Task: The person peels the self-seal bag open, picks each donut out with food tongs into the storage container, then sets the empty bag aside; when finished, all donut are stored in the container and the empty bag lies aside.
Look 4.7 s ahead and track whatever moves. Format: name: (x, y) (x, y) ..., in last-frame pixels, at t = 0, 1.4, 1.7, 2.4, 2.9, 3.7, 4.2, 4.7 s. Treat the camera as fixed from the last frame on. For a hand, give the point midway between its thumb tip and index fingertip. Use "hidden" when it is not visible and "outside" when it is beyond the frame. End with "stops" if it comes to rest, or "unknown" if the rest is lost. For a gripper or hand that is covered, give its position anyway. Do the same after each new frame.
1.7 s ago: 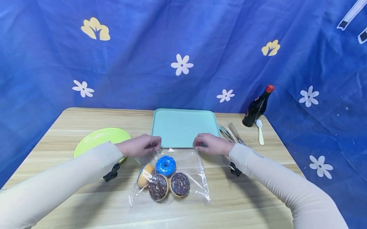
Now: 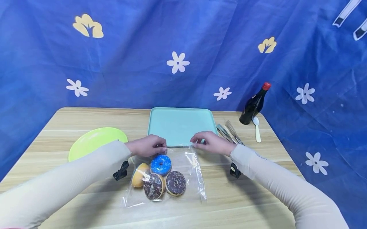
right hand: (183, 145) (183, 146) (187, 147) (189, 145) (185, 152) (196, 155) (192, 157) (188, 166)

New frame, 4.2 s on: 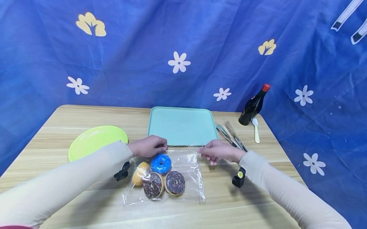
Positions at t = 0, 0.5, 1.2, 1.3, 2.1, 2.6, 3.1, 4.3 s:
left hand: (155, 152) (155, 152) (154, 152) (154, 152) (155, 151) (158, 164) (158, 170) (158, 170)
right hand: (192, 156) (188, 165) (197, 166) (197, 166) (192, 177) (193, 178) (196, 179) (194, 191)

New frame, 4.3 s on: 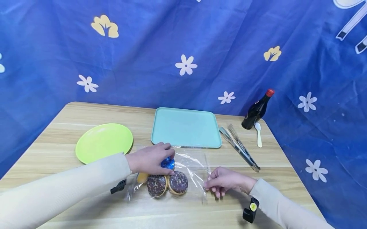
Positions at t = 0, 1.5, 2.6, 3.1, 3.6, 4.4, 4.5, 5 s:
left hand: (162, 168) (162, 168) (176, 172) (174, 171) (176, 164) (178, 160) stops
right hand: (196, 190) (197, 168) (194, 170) stops

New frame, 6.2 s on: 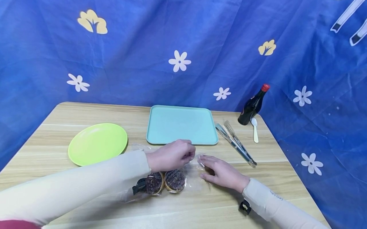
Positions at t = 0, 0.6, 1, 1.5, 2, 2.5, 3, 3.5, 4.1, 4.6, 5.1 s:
metal food tongs: (236, 143) (236, 143) (236, 143) (234, 139) (234, 136) (238, 139) (233, 156) (223, 166) (209, 172) (203, 173) (202, 173)
right hand: (190, 168) (193, 166) (203, 160) (228, 140) (228, 141) (233, 142) (228, 159) (219, 168) (205, 172) (199, 174) (199, 173)

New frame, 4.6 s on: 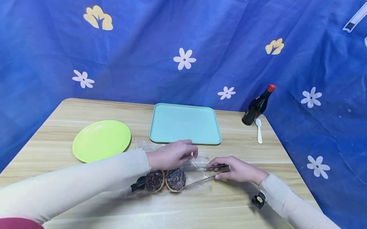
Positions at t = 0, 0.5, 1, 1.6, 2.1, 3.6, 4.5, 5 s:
metal food tongs: (205, 173) (204, 173) (204, 172) (212, 172) (233, 172) (201, 121) (187, 114) (190, 114)
chocolate sprinkle donut: (176, 180) (175, 180) (175, 180) (183, 178) (204, 175) (180, 118) (169, 111) (169, 112)
right hand: (201, 173) (201, 173) (201, 173) (210, 172) (231, 173) (200, 123) (184, 116) (187, 117)

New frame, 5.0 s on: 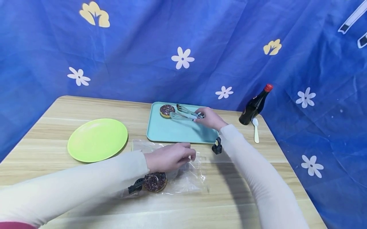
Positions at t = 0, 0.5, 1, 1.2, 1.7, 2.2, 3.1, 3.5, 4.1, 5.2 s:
metal food tongs: (188, 114) (207, 118) (228, 139) (231, 150) (221, 161) (218, 163) (205, 165) (192, 163) (189, 163) (212, 161)
right hand: (185, 117) (202, 120) (224, 143) (227, 153) (218, 163) (215, 166) (202, 166) (190, 163) (186, 167) (211, 166)

